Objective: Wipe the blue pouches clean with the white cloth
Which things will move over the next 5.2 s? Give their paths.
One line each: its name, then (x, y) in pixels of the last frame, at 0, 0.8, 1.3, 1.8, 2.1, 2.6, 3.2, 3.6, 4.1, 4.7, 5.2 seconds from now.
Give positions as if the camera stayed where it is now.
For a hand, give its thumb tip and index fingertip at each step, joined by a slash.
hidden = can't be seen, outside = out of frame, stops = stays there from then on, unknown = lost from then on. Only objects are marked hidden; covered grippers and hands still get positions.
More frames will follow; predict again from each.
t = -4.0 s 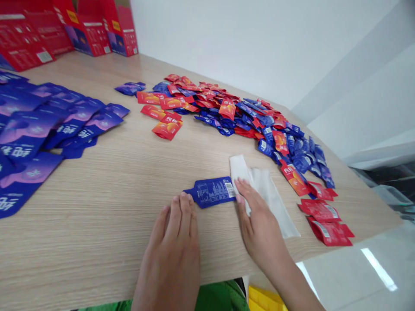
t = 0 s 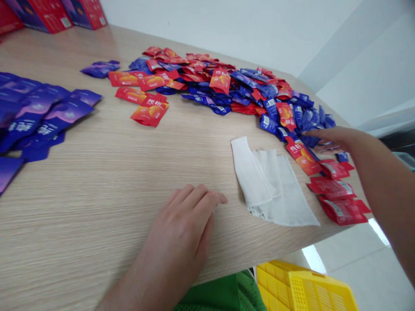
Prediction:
white cloth: (271, 186) (271, 186) (271, 186) (271, 186) (271, 169) (268, 176) (229, 202) (253, 182) (271, 189) (252, 191) (254, 185)
blue pouch: hidden (332, 120) (232, 204) (196, 198) (205, 200) (211, 197) (196, 191) (217, 195) (219, 194) (214, 192) (210, 192)
left hand: (209, 210)/(226, 209) (208, 212)/(228, 211) (205, 202)/(205, 177) (192, 196)/(195, 176) (194, 203)/(198, 174) (184, 227)/(208, 193) (192, 236)/(208, 201) (208, 238)/(209, 202) (213, 230)/(212, 199) (209, 227)/(212, 201) (210, 222)/(210, 199)

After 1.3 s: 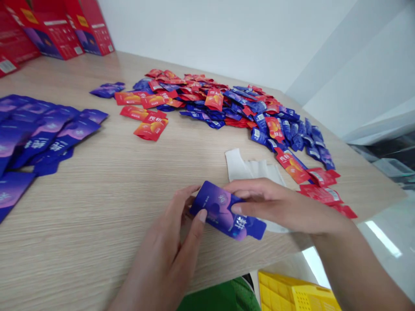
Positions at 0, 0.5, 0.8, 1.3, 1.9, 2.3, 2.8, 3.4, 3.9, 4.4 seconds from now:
white cloth: (255, 174) (255, 174) (260, 179) (259, 184) (222, 210) (245, 191) (261, 197) (244, 199) (246, 193) (280, 191)
blue pouch: (226, 212) (193, 207) (202, 209) (207, 206) (193, 200) (212, 204) (215, 203) (210, 202) (207, 201) (223, 198)
left hand: (201, 210)/(201, 187) (190, 205)/(192, 187) (191, 211)/(195, 184) (182, 236)/(204, 203) (190, 244)/(205, 210) (205, 247)/(205, 211) (209, 239)/(208, 208) (206, 236)/(208, 210) (207, 231)/(207, 209) (207, 231)/(206, 206)
right hand: (229, 209)/(215, 205) (209, 206)/(201, 206) (232, 198)/(232, 180) (238, 207)/(241, 183) (230, 204)/(225, 196) (240, 200)/(234, 182) (229, 204)/(228, 183) (206, 217)/(203, 190) (223, 209)/(218, 184) (242, 204)/(242, 180)

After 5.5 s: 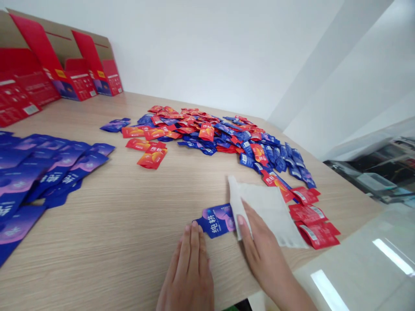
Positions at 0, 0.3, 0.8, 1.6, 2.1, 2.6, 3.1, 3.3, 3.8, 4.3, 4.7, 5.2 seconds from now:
white cloth: (266, 213) (251, 206) (233, 204) (222, 216) (222, 216) (222, 216) (239, 211) (248, 209) (258, 204) (240, 206) (221, 205) (214, 209)
blue pouch: (216, 221) (213, 221) (202, 223) (187, 225) (191, 224) (195, 223) (199, 223) (202, 224) (213, 222) (207, 223) (199, 229) hidden
small bunch of red pouches: (314, 225) (314, 225) (314, 225) (312, 222) (296, 194) stops
left hand: (202, 263)/(202, 232) (201, 266)/(201, 233) (189, 273)/(194, 237) (184, 279)/(191, 237) (186, 277)/(187, 237) (190, 278)/(188, 238) (193, 276)/(192, 235) (191, 274)/(192, 233) (190, 274)/(191, 234) (192, 271)/(191, 232) (190, 271)/(191, 234) (189, 267)/(191, 235)
right hand: (233, 223)/(230, 202) (223, 223)/(221, 204) (214, 227)/(210, 206) (319, 236)/(312, 226) (296, 204)/(293, 197) (209, 231)/(208, 201) (202, 225)/(202, 201) (209, 222)/(202, 204) (239, 211)/(231, 197) (230, 221)/(222, 208) (214, 221)/(205, 208) (205, 226)/(199, 210)

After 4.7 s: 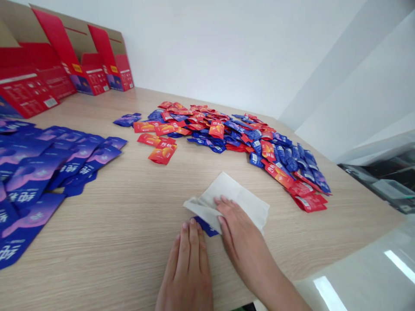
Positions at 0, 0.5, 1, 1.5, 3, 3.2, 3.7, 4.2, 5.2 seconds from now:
white cloth: (230, 204) (223, 208) (229, 212) (221, 218) (252, 213) (260, 210) (262, 203) (254, 204) (212, 215)
blue pouch: (207, 226) hidden hidden hidden (214, 218) (218, 215) (226, 201) (214, 219) hidden
left hand: (198, 267)/(200, 231) (197, 263)/(199, 232) (194, 266)/(199, 233) (198, 268)/(201, 235) (200, 271)/(200, 231) (202, 250)/(201, 220) (210, 217)/(209, 215) (200, 235)/(199, 214) (203, 259)/(211, 225)
right hand: (223, 220)/(215, 206) (214, 224)/(208, 208) (210, 225)/(203, 211) (212, 231)/(204, 215) (232, 216)/(228, 202) (254, 209)/(247, 210) (271, 205)/(264, 222) (265, 207)/(260, 225) (211, 227)/(202, 222)

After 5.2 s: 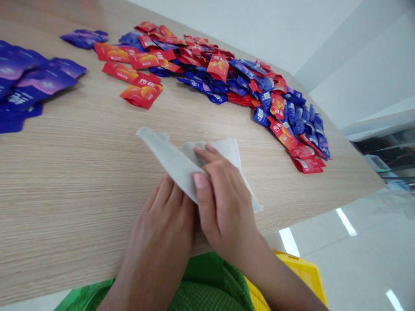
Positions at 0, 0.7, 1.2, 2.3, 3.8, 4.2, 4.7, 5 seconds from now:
white cloth: (201, 166) (201, 168) (231, 169) (244, 166) (257, 163) (247, 157) (257, 159) (212, 153)
blue pouch: hidden hidden (191, 159) (206, 164) (210, 162) (208, 162) (209, 161) (198, 162)
left hand: (189, 209)/(200, 179) (181, 211)/(192, 176) (193, 206)/(199, 172) (191, 205)/(194, 172) (189, 205)/(193, 171) (189, 204)/(192, 172) (188, 204)/(192, 171) (191, 200)/(192, 172)
right hand: (198, 177)/(188, 173) (190, 172)/(183, 162) (213, 166)/(208, 154) (233, 161)/(227, 148) (241, 158)/(232, 149) (231, 160)/(223, 151) (236, 157)/(228, 149) (209, 168)/(194, 158)

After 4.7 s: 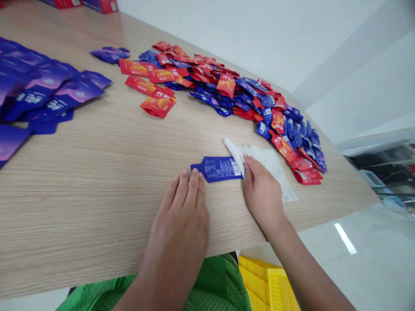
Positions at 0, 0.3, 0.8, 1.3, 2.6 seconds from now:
white cloth: (261, 168) (221, 162) (224, 163) (236, 161) (241, 159)
blue pouch: (219, 168) (208, 169) (192, 169) (209, 170) (212, 167)
right hand: (242, 166)/(234, 158) (218, 175)/(204, 165) (221, 172)/(208, 163) (228, 169)/(216, 160) (233, 169)/(221, 161)

